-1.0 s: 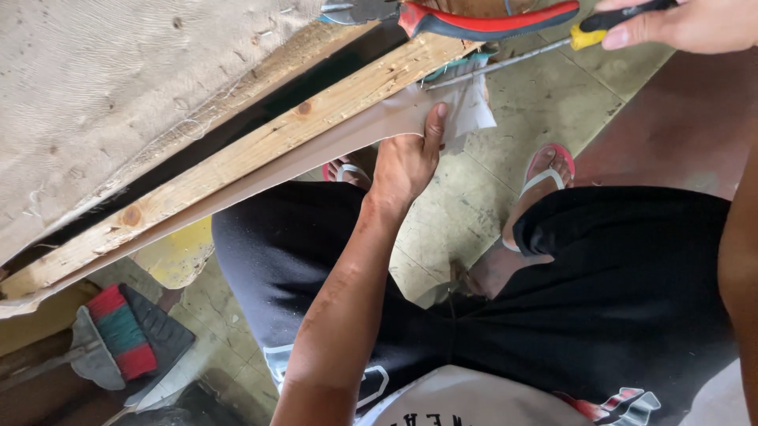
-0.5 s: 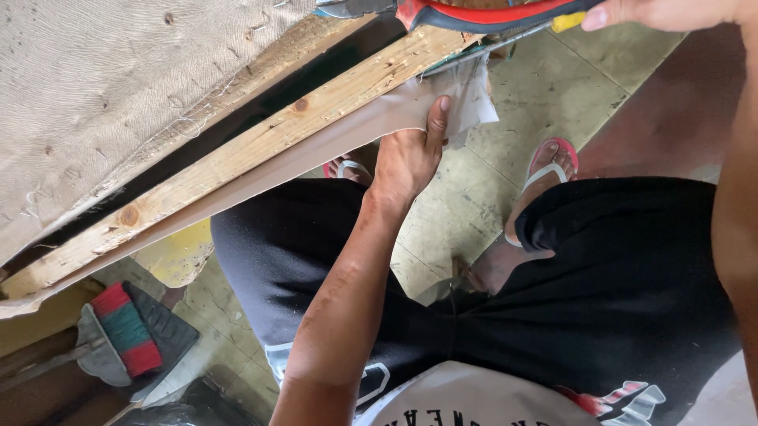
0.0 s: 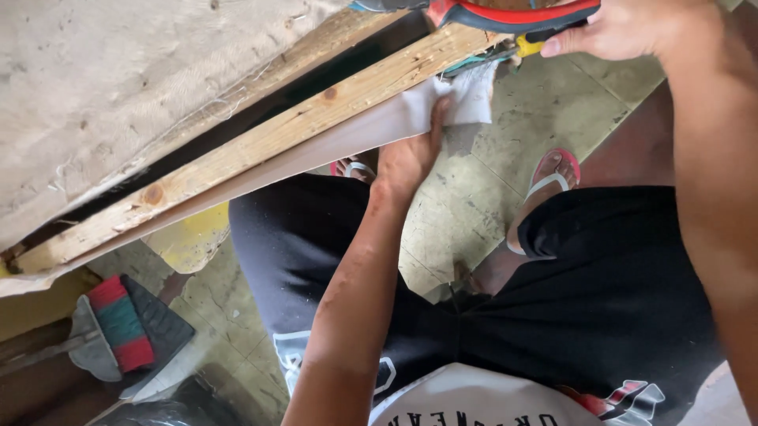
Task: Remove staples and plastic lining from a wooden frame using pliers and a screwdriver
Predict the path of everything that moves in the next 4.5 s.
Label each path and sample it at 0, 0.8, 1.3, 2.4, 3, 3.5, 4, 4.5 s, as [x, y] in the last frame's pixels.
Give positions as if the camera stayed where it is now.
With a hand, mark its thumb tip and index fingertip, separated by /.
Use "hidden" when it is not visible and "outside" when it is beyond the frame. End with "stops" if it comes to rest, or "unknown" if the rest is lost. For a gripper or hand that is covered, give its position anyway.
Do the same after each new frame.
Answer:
yellow and black screwdriver: [518, 50] [521, 56] [524, 34] [478, 151] [521, 80] [470, 74] [450, 143] [452, 103]
white plastic lining strip: [338, 141] [324, 146] [331, 138] [313, 147] [310, 143] [311, 148] [306, 151] [299, 156]
left hand: [447, 104]/[419, 76] [417, 102]/[411, 92] [418, 101]/[426, 104] [414, 124]/[386, 84] [385, 115]/[383, 97] [393, 124]/[387, 112] [394, 141]/[387, 134] [352, 132]/[351, 117]
right hand: [548, 53]/[529, 18] [559, 57]/[552, 27] [557, 33]/[550, 17] [493, 181]/[500, 170] [554, 96]/[551, 63] [502, 76]/[494, 47] [472, 167]/[482, 142] [488, 114]/[485, 83]

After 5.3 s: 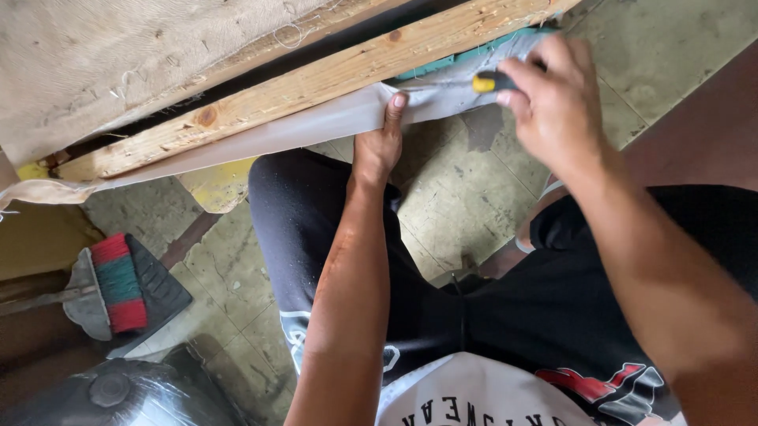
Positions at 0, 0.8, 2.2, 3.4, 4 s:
yellow and black screwdriver: [469, 83] [470, 104] [449, 86] [412, 183] outside
white plastic lining strip: [338, 121] [321, 118] [314, 124] [309, 129] [314, 135]
left hand: [398, 98]/[392, 88] [367, 99]/[360, 96] [360, 116]/[359, 112] [367, 140]/[369, 155] outside
right hand: [504, 93]/[506, 70] [499, 123]/[496, 94] [484, 91]/[479, 67] [427, 212]/[434, 182] [530, 16]/outside

